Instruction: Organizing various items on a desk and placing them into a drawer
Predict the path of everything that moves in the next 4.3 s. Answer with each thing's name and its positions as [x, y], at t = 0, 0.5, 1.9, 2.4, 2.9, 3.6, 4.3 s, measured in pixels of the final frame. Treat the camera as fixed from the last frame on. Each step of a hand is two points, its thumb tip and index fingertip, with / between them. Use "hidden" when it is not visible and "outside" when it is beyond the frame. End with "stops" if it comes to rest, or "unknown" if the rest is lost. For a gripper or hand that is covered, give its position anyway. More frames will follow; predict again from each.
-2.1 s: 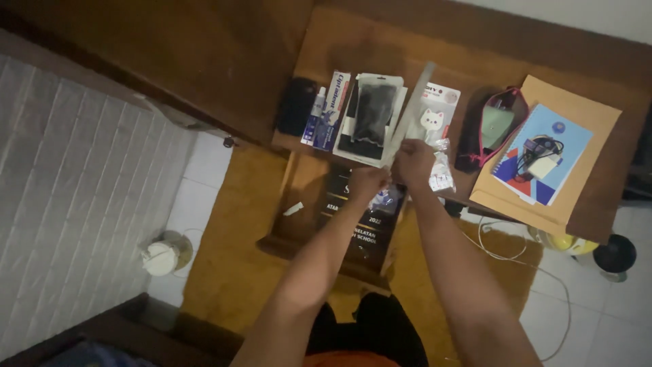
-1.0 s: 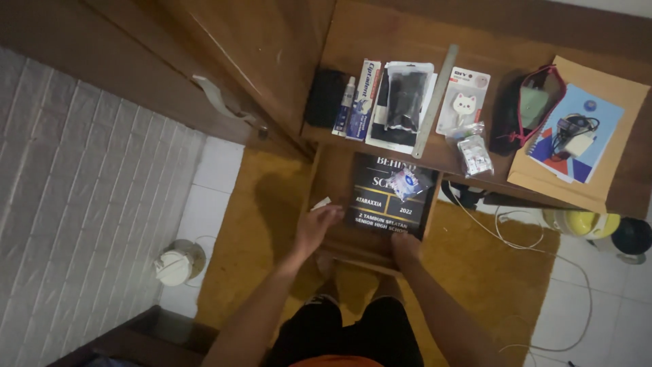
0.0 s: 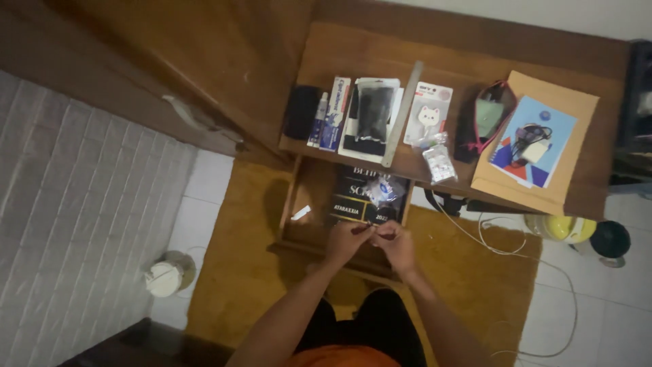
dark blue pen: hidden hidden hidden hidden hidden [490, 139] [493, 113]
tiny shiny item: [374, 227] [462, 154] hidden hidden hidden hidden hidden
left hand: [375, 227]/[370, 227] [409, 188]/[413, 186] [322, 187]/[326, 184] [312, 213]/[313, 215] [320, 234]/[323, 227] [323, 240]/[320, 236] [483, 133]/[482, 127]
right hand: [371, 237]/[377, 231] [451, 168]/[461, 162] [414, 188]/[415, 180] [381, 252]/[381, 256] [380, 256]/[380, 262] [480, 156]/[485, 158] [494, 118]/[508, 102]

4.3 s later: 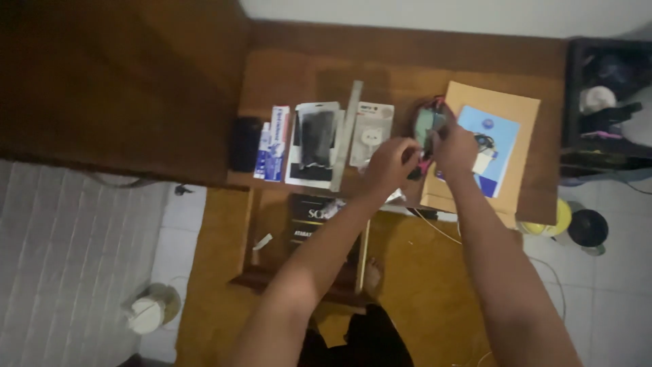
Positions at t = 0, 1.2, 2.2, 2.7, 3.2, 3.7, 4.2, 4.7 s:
clear zip bag of silver blister packs: [395, 194] [395, 194] [395, 194] [395, 194] [395, 194] [393, 180] [365, 219] [315, 237]
small white wrapper strip: [263, 242] [263, 240] [259, 287] [295, 285] [369, 264] [414, 268] [378, 245] [337, 217]
left hand: [417, 153]/[416, 146] [272, 240]/[267, 239] [271, 278]/[273, 274] [297, 273]/[302, 266] [357, 195]/[353, 193] [371, 168]/[372, 174] [357, 190]/[354, 187] [309, 216]/[303, 218]
right hand: [433, 132]/[445, 114] [349, 255]/[346, 250] [299, 280]/[302, 256] [303, 283]/[307, 280] [371, 262]/[371, 258] [409, 269]/[418, 265] [388, 196]/[386, 184] [322, 216]/[324, 213]

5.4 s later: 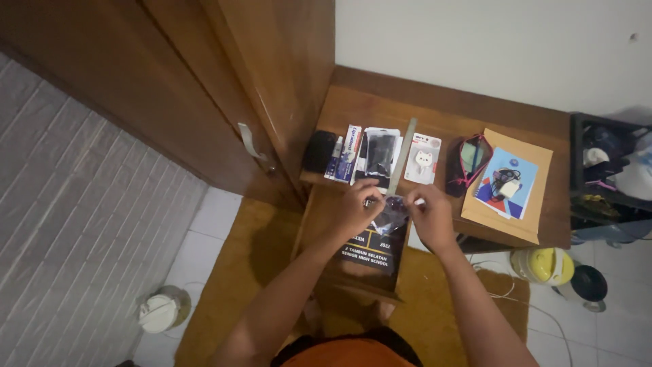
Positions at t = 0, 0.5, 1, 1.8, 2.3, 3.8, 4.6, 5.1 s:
small white wrapper strip: [419, 202] [411, 187] [398, 201] hidden hidden hidden hidden hidden
left hand: [382, 203]/[379, 203] [384, 202]/[382, 205] [384, 199]/[383, 202] [375, 190]/[377, 193] [377, 185]/[370, 176] [383, 195]/[382, 191] [388, 191]/[385, 189] [384, 188]/[381, 189]
right hand: [407, 200]/[409, 201] [407, 191]/[395, 170] [393, 210]/[399, 200] [387, 197]/[392, 185] [394, 196]/[393, 194] [395, 198]/[397, 188] [403, 195]/[405, 194] [409, 199]/[407, 196]

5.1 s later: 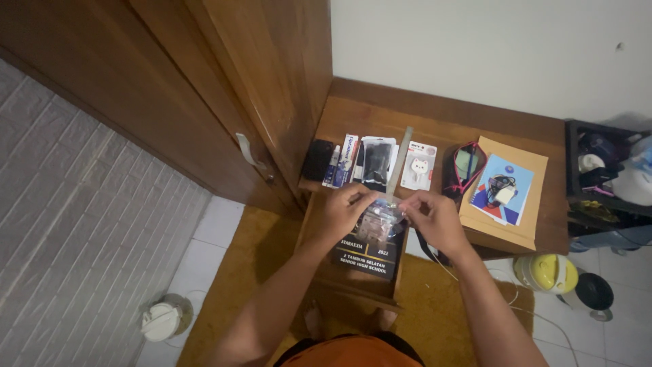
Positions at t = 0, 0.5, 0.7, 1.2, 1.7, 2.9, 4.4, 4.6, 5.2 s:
clear zip bag of silver blister packs: [381, 223] [388, 217] [379, 229] [391, 233] [399, 240] [399, 236] [404, 245] stops
left hand: [375, 199]/[372, 200] [384, 201]/[383, 196] [382, 199]/[383, 196] [390, 207]/[388, 204] [397, 217]/[395, 213] [404, 209]/[402, 208] [403, 225]/[399, 221] [406, 223]/[404, 212] [409, 217]/[411, 212]
right hand: [401, 209]/[398, 206] [406, 209]/[402, 201] [393, 212]/[391, 199] [405, 212]/[399, 206] [402, 217]/[399, 211] [424, 217]/[424, 213] [421, 222]/[419, 219] [422, 222]/[420, 219] [423, 223]/[425, 219]

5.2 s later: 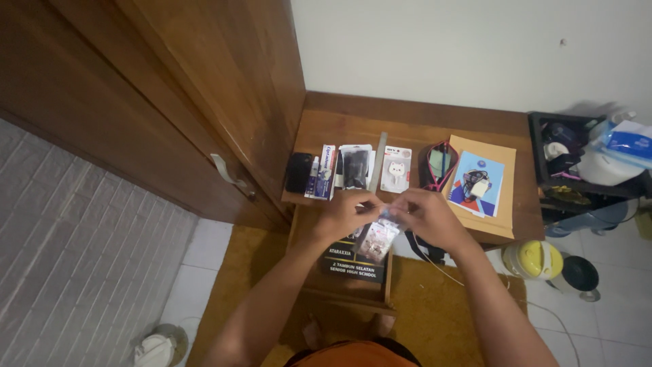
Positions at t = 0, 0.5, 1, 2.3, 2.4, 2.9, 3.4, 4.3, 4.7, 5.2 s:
clear zip bag of silver blister packs: [378, 238] [379, 233] [397, 222] [404, 213] [402, 213] [402, 207] [408, 196] [414, 190] stops
left hand: [380, 211]/[381, 206] [381, 209]/[383, 203] [394, 212]/[396, 207] [409, 224]/[396, 208] [410, 216]/[397, 207] [379, 224]/[368, 217] [318, 219]/[316, 208] [298, 228]/[301, 209] [330, 284]/[326, 266] [341, 273]/[337, 255]
right hand: [391, 215]/[393, 211] [402, 220]/[403, 212] [411, 215]/[415, 215] [412, 225]/[418, 208] [405, 232]/[412, 217] [399, 218]/[404, 218] [406, 221]/[418, 210] [404, 247]/[410, 221] [365, 289]/[373, 270] [370, 265]/[375, 245]

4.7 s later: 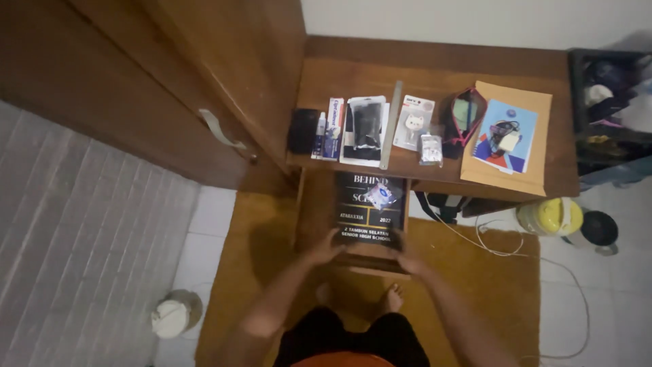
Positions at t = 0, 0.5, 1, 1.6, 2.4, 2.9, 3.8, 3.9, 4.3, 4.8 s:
clear bag with blue and white packet: [380, 195] [380, 195] [362, 202] [355, 220] [380, 239] [363, 237] [399, 177] [404, 167] [404, 147] [414, 143]
left hand: [346, 246]/[340, 228] [356, 234]/[351, 216] [347, 216]/[339, 209] [346, 221]/[344, 218] [378, 217]/[378, 215] [371, 220]/[367, 218] [390, 182]/[386, 177] [396, 170]/[389, 165] [394, 147]/[390, 144] [401, 155]/[400, 147]
right hand: [384, 250]/[391, 231] [387, 225]/[392, 204] [379, 206]/[376, 201] [363, 217]/[369, 214] [387, 225]/[386, 222] [371, 225]/[374, 228] [414, 189]/[416, 178] [417, 188]/[419, 177] [432, 212]/[429, 203] [450, 219]/[443, 213]

